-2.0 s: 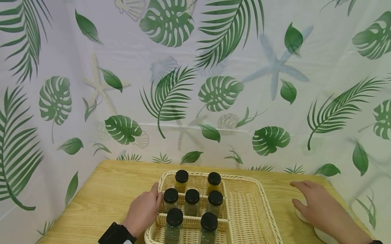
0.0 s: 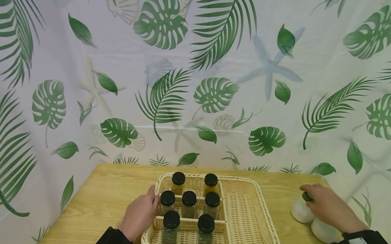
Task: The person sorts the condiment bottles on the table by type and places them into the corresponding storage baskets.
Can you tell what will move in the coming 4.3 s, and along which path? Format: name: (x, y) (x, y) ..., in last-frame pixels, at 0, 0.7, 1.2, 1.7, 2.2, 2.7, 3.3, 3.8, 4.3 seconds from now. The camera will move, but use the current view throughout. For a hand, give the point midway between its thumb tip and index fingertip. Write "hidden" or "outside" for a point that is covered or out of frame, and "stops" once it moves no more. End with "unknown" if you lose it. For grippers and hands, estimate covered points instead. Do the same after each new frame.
small seasoning jar with light green lid: (305, 207) (290, 200) (276, 188) (259, 191) (249, 194) (245, 198) (242, 198) stops
right hand: (299, 189) (285, 182) (272, 174) (257, 176) (248, 179) (245, 184) (241, 185) stops

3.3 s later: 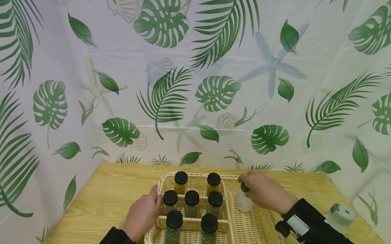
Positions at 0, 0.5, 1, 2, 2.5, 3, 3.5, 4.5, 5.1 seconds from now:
white seasoning jar with gray-blue lid: (337, 221) (337, 221) (337, 221) (337, 221) (337, 221) (337, 221) (337, 221) (341, 231) (340, 229)
right hand: (244, 184) (243, 184) (242, 185) (261, 182) (281, 189) (298, 198) (310, 207) (323, 205) (323, 205)

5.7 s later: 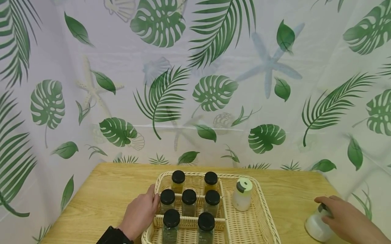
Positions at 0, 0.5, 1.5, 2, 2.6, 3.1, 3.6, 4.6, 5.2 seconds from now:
white seasoning jar with gray-blue lid: (321, 224) (312, 219) (299, 213) (283, 212) (258, 215) (251, 219) (248, 223) stops
right hand: (313, 204) (304, 199) (292, 193) (277, 192) (254, 198) (248, 204) (245, 209) (243, 202) unknown

